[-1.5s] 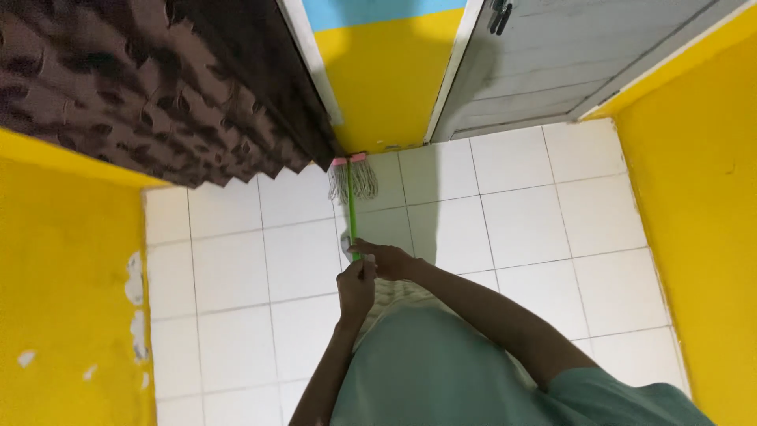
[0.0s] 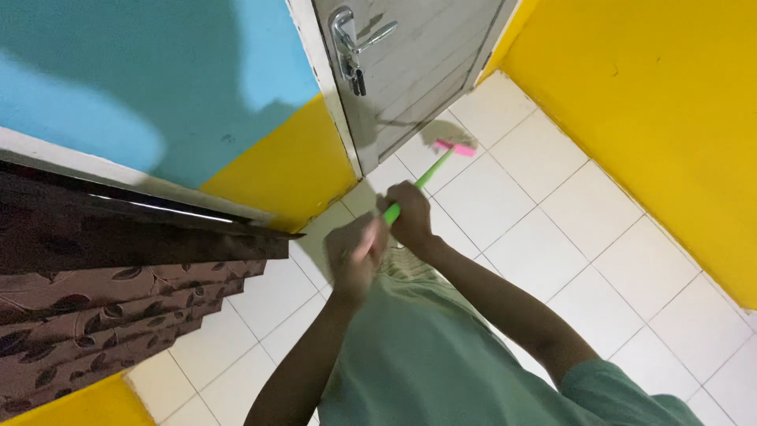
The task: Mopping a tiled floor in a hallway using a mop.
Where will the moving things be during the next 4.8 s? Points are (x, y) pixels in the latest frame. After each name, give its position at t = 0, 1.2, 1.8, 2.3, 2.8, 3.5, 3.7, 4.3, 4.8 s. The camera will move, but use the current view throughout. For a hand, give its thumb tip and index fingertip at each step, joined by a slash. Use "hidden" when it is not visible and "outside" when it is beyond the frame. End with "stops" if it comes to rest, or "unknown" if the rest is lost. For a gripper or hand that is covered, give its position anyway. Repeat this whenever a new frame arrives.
string mop with green handle: (433, 169) (272, 369) (355, 347) (492, 275) (473, 347) outside outside (591, 418) outside
left hand: (365, 230)/(376, 231) (326, 391)/(333, 396) (381, 419)/outside (530, 358)/(520, 364) outside outside outside outside outside
right hand: (377, 207)/(388, 213) (298, 395)/(307, 384) (372, 369)/(378, 365) (475, 309)/(481, 307) (453, 375)/(460, 370) outside outside outside outside

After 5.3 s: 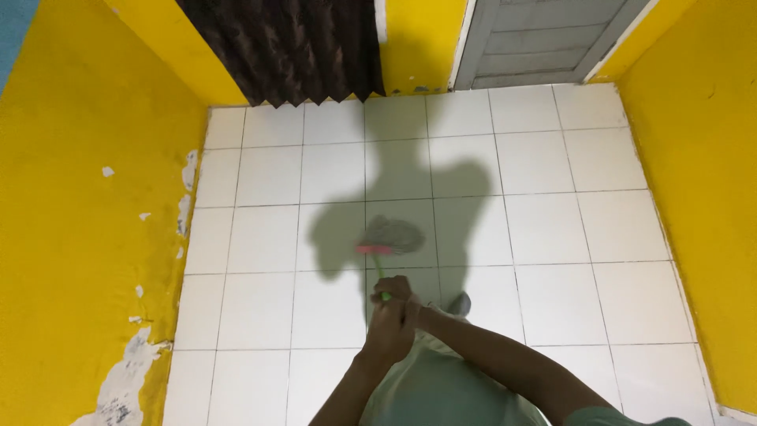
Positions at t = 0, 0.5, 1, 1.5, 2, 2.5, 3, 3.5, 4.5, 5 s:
string mop with green handle: (377, 258) (401, 304) (561, 304) (564, 364) outside outside outside outside outside outside
left hand: (415, 303)/(414, 319) (447, 332)/(446, 349) (581, 367)/(561, 385) (553, 414)/outside outside outside outside outside outside outside
right hand: (373, 296)/(378, 293) (410, 311)/(417, 311) (521, 335)/(528, 337) (498, 378)/(512, 381) outside outside outside outside outside outside

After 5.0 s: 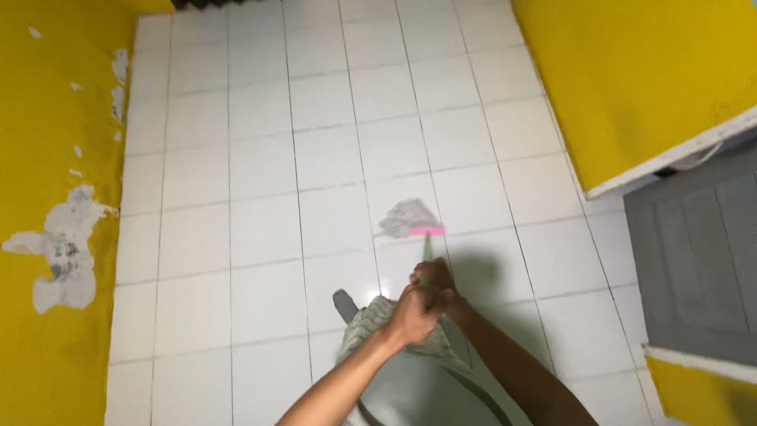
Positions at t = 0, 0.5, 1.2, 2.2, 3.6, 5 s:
string mop with green handle: (427, 241) (477, 299) outside outside outside outside
left hand: (445, 293)/(440, 304) (450, 339)/(443, 356) outside outside outside outside
right hand: (411, 283)/(420, 282) (432, 318)/(441, 320) outside outside outside outside

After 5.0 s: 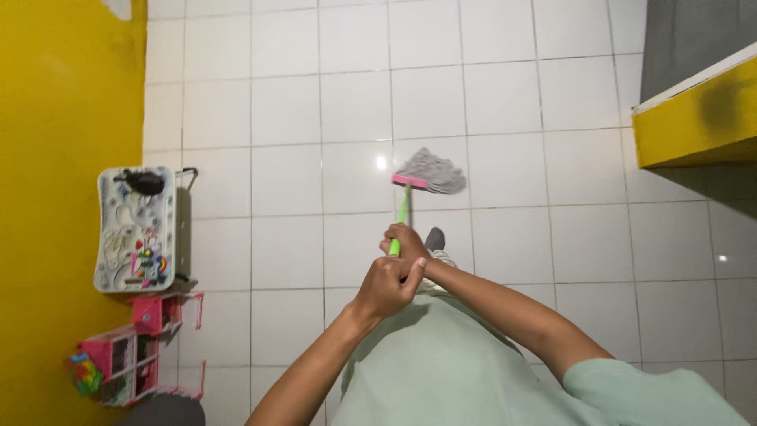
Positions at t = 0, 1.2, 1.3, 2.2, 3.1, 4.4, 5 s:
string mop with green handle: (407, 199) (543, 299) (571, 309) outside outside outside outside
left hand: (424, 264)/(410, 289) (583, 396)/(558, 407) (595, 405)/(569, 412) outside outside outside outside
right hand: (385, 246)/(397, 245) (510, 330)/(518, 331) (524, 337)/(534, 341) outside outside outside outside

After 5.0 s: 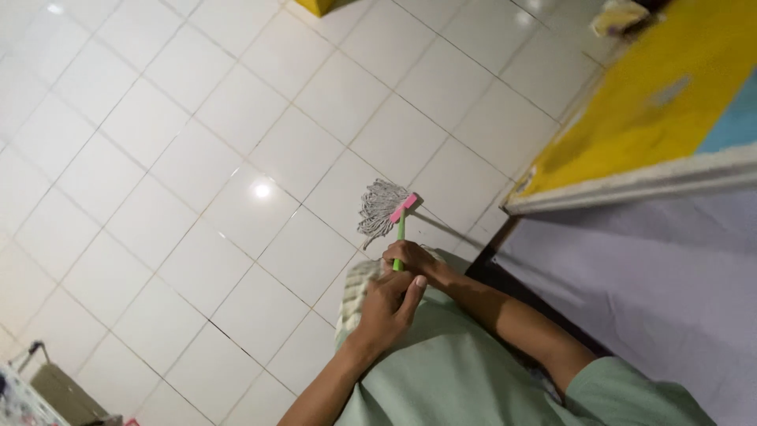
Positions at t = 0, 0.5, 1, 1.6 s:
string mop with green handle: (402, 220) (446, 237) (487, 273) (651, 335)
left hand: (420, 278)/(408, 296) (434, 281)/(417, 293) (463, 326)/(443, 323) (627, 396)/(620, 387)
right hand: (385, 272)/(392, 267) (405, 267)/(413, 263) (431, 278)/(449, 287) (582, 298)/(579, 310)

